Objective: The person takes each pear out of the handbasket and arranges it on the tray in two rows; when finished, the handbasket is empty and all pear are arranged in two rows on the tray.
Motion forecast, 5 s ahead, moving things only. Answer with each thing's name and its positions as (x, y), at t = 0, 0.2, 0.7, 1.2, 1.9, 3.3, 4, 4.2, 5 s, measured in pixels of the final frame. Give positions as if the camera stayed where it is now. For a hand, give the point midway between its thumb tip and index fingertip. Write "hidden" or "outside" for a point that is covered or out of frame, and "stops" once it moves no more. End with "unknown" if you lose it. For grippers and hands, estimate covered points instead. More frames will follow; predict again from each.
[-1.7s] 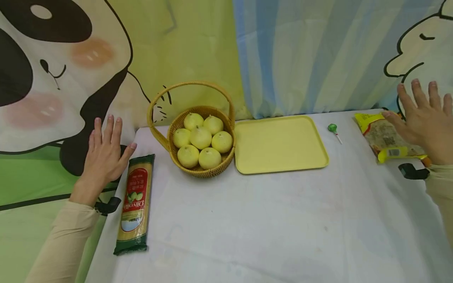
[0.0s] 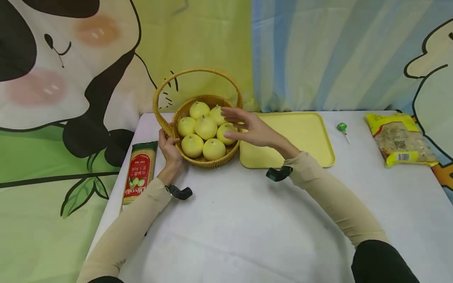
yellow-green pear: (205, 127) (205, 127) (205, 127) (213, 127) (259, 115) (250, 118) stops
right hand: (224, 121) (207, 120) (199, 126) (206, 125) (254, 111) (249, 108) (212, 136) (206, 142) (200, 146)

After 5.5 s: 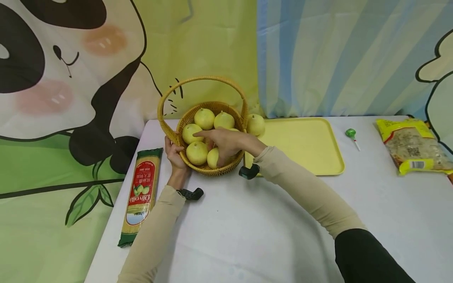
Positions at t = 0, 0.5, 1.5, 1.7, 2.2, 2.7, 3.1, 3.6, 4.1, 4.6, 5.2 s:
yellow-green pear: (217, 158) (219, 154) (263, 127) (277, 124) (283, 122) (278, 124) stops
right hand: (205, 151) (212, 153) (257, 124) (269, 119) (275, 118) (270, 118) (270, 116) (270, 114) (268, 108) (226, 129) (195, 146)

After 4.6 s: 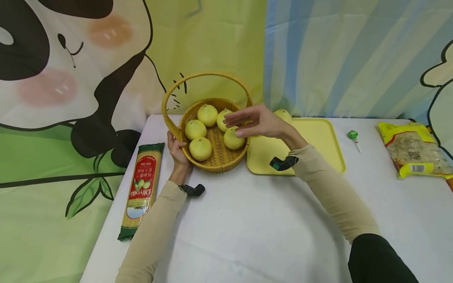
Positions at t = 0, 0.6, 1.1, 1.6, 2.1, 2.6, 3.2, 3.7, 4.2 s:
yellow-green pear: (200, 149) (200, 149) (200, 150) (205, 155) (212, 143) (246, 132) (298, 123) (307, 123) (304, 121)
right hand: (230, 126) (198, 143) (195, 146) (197, 155) (205, 143) (243, 128) (297, 116) (308, 117) (305, 115)

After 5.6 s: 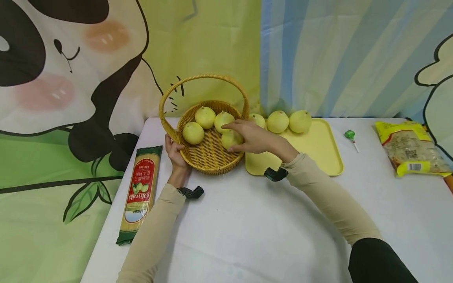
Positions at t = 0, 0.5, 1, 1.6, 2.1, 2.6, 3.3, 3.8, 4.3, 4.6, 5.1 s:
yellow-green pear: (231, 140) (230, 144) (223, 144) (224, 141) (261, 132) (324, 114) (324, 123) stops
right hand: (224, 138) (223, 145) (219, 143) (218, 143) (253, 131) (316, 110) (317, 119) (317, 117) (310, 108) (279, 117) (209, 131)

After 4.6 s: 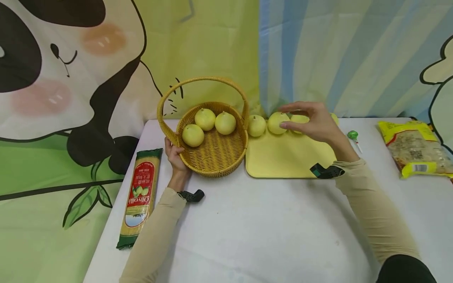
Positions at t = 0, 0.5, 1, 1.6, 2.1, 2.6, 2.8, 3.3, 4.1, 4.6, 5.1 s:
yellow-green pear: (193, 135) (193, 135) (193, 135) (196, 143) (210, 143) (251, 139) (261, 140) (263, 144) (257, 143) stops
right hand: (279, 118) (208, 133) (187, 132) (189, 145) (202, 145) (244, 138) (253, 137) (255, 142) (251, 141) (250, 138) (219, 130)

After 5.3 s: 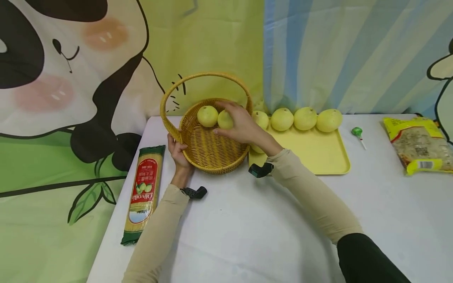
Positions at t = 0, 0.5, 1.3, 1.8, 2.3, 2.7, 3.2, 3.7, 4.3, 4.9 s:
yellow-green pear: (227, 119) (225, 119) (220, 126) (218, 134) (243, 134) (274, 133) (289, 140) stops
right hand: (213, 117) (215, 115) (210, 122) (211, 131) (237, 132) (268, 130) (284, 136) (283, 138) (283, 137) (233, 138)

